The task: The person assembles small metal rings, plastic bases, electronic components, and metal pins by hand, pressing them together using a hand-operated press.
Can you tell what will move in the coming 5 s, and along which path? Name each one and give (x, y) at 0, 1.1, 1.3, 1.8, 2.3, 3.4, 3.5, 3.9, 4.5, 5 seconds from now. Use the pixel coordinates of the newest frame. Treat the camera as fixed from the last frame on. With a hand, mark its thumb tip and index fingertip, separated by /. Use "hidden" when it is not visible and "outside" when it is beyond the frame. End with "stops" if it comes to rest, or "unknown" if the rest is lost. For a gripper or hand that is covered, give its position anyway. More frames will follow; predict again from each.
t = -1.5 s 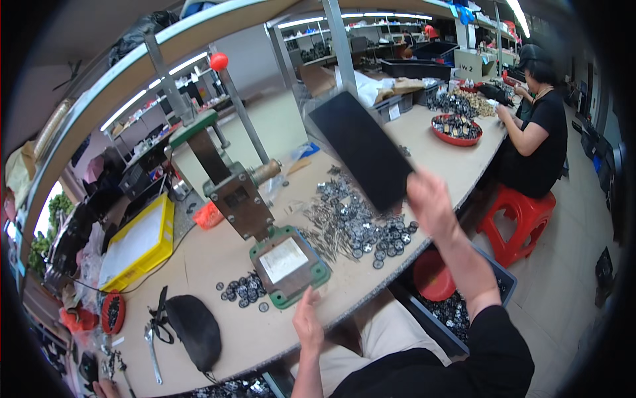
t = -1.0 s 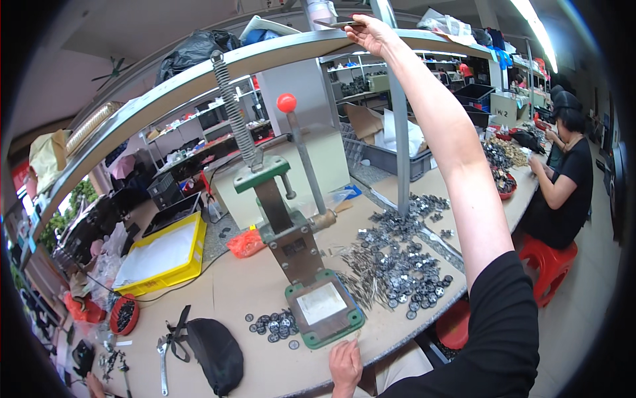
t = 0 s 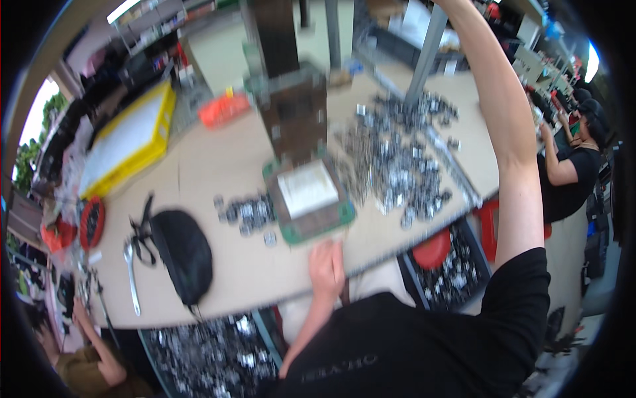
small black and silver wheel: (270, 240) (283, 237) (295, 239) (327, 246) (327, 246) (330, 251) (331, 250) (332, 247) (341, 248) (344, 249)
thin metal pin: hidden hidden hidden (369, 187) (364, 196) (334, 249) (336, 247) (337, 244) (347, 239) (352, 241)
left hand: (337, 249)/(337, 243) (282, 236)/(280, 232) (315, 247)/(314, 240) (326, 244)/(325, 231) (327, 246)/(325, 233) (329, 252)/(328, 237) (329, 253)/(329, 238) (330, 250)/(330, 236) (336, 250)/(341, 235) unknown
right hand: outside (378, 199)/(380, 195) (379, 196)/(376, 196) (371, 183)/(369, 182) (368, 196)/(365, 191) (340, 249)/(337, 242) (342, 245)/(338, 239) (344, 244)/(340, 241) (381, 226)/(376, 219) (399, 176)/(397, 167)

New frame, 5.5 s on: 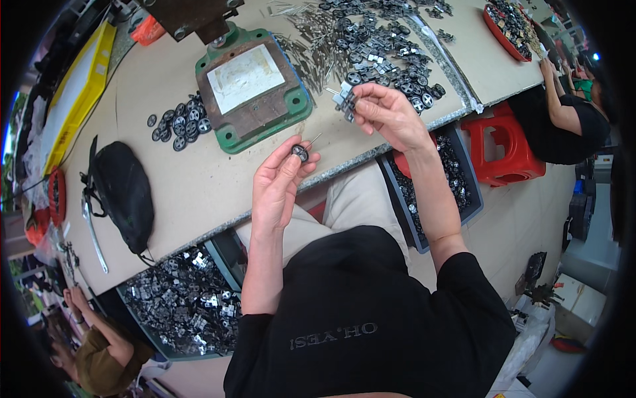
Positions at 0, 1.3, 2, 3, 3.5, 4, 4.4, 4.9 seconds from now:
small black and silver wheel: (299, 153) (299, 160) (307, 174) (305, 169) (301, 167) (307, 170) (311, 166) (306, 163)
thin metal pin: (313, 141) (310, 146) (322, 162) (320, 158) (317, 160) (320, 162) hidden hidden
small black and silver base: (346, 100) (333, 129) (342, 145) (335, 140) (334, 142) (329, 149) (323, 155) (318, 156)
left hand: (294, 157)/(299, 137) (296, 163)/(296, 143) (295, 173)/(310, 160) (303, 172)/(303, 152) (305, 173)/(297, 153) (305, 172)/(305, 155) (312, 171)/(307, 153) (301, 170)/(302, 151)
right hand: (359, 102)/(349, 97) (347, 130)/(337, 121) (358, 131)/(339, 135) (347, 144)/(333, 121) (346, 148)/(332, 125) (344, 153)/(327, 134) (338, 159)/(325, 129) (356, 144)/(351, 111)

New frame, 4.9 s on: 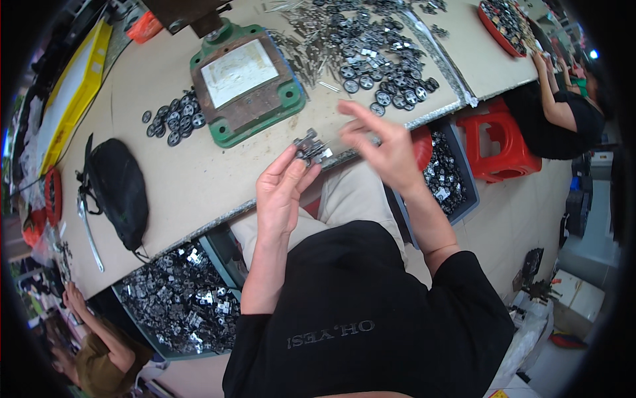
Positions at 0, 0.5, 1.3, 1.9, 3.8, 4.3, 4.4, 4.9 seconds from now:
small black and silver wheel: (300, 155) (304, 155) hidden hidden (243, 71) (244, 67) (242, 72) (216, 179)
small black and silver base: (312, 148) (315, 147) (309, 151) (309, 146) (230, 68) (229, 65) (226, 68) (199, 168)
small black and silver wheel: (378, 109) (357, 100) (331, 138) (325, 130) (235, 55) (237, 53) (232, 58) (202, 161)
left hand: (295, 162)/(297, 143) (300, 159)/(304, 144) (307, 168)/(298, 148) (304, 163)/(299, 146) (237, 68)/(225, 62) (240, 62)/(224, 56) (235, 66)/(223, 60) (201, 175)/(189, 155)
right hand: (350, 136)/(345, 103) (365, 105)/(359, 92) (338, 146)/(339, 137) (320, 152)/(319, 134) unknown

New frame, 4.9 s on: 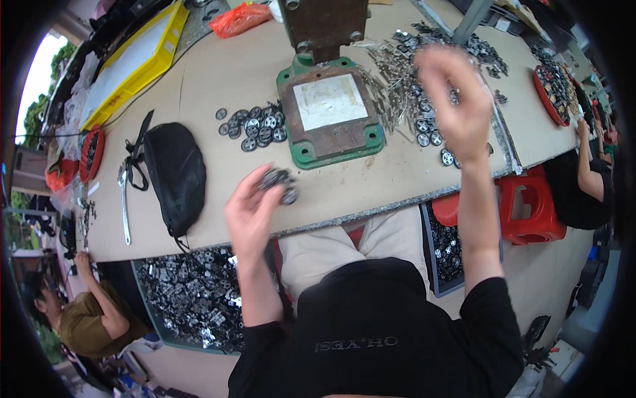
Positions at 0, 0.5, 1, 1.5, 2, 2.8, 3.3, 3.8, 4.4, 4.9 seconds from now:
small black and silver wheel: (248, 145) (248, 145) (243, 141) (272, 143) (359, 180) (361, 181) stops
thin metal pin: hidden hidden hidden (404, 128) (368, 173) (366, 171) (375, 176) (375, 174) stops
small black and silver base: hidden hidden hidden hidden hidden hidden hidden (422, 108) (408, 127) (398, 156)
left hand: (275, 188)/(265, 166) (171, 262)/(155, 260) (249, 146)/(240, 130) (272, 149)/(270, 130) (350, 182)/(360, 164) stops
right hand: (434, 64)/(430, 53) (417, 146)/(414, 142) (429, 131)/(427, 124) (410, 126)/(410, 121) (379, 166)/(374, 161) (423, 141)/(424, 125) (432, 122)/(438, 115) (420, 115)/(436, 110) (415, 136)/(411, 126) (403, 166)/(399, 154)

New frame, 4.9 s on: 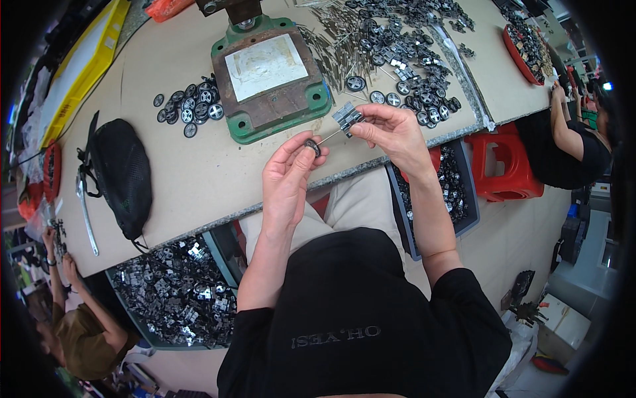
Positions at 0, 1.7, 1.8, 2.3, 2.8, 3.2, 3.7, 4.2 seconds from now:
small black and silver base: (348, 117) (345, 130) (343, 128) (327, 145) (313, 141) (316, 139) (319, 140) (322, 141)
small black and silver wheel: (356, 84) (356, 84) (356, 84) (356, 84) (355, 83) (349, 99) (344, 116) (340, 126)
right hand: (355, 128)/(350, 115) (347, 138)/(345, 123) (348, 139)/(344, 125) (331, 157)/(328, 141) (358, 90)/(358, 72) (352, 107)/(354, 89) (350, 126)/(337, 102) (346, 135)/(330, 116)

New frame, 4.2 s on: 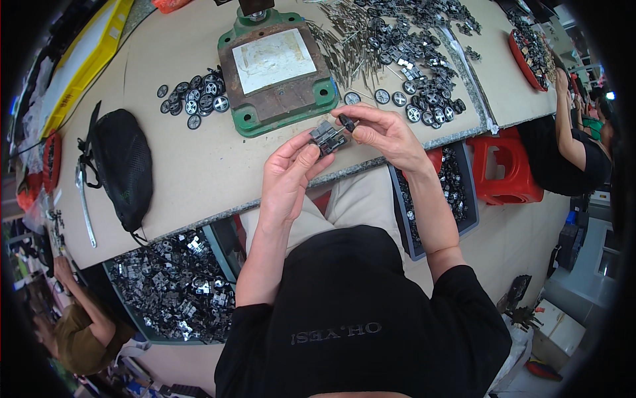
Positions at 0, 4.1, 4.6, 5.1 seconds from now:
small black and silver base: (328, 137) (125, 168) hidden hidden
small black and silver wheel: (347, 122) (131, 159) hidden hidden
left hand: (312, 147)/(316, 131) (125, 192)/(116, 176) (149, 204)/(134, 193) (203, 119)/(199, 116)

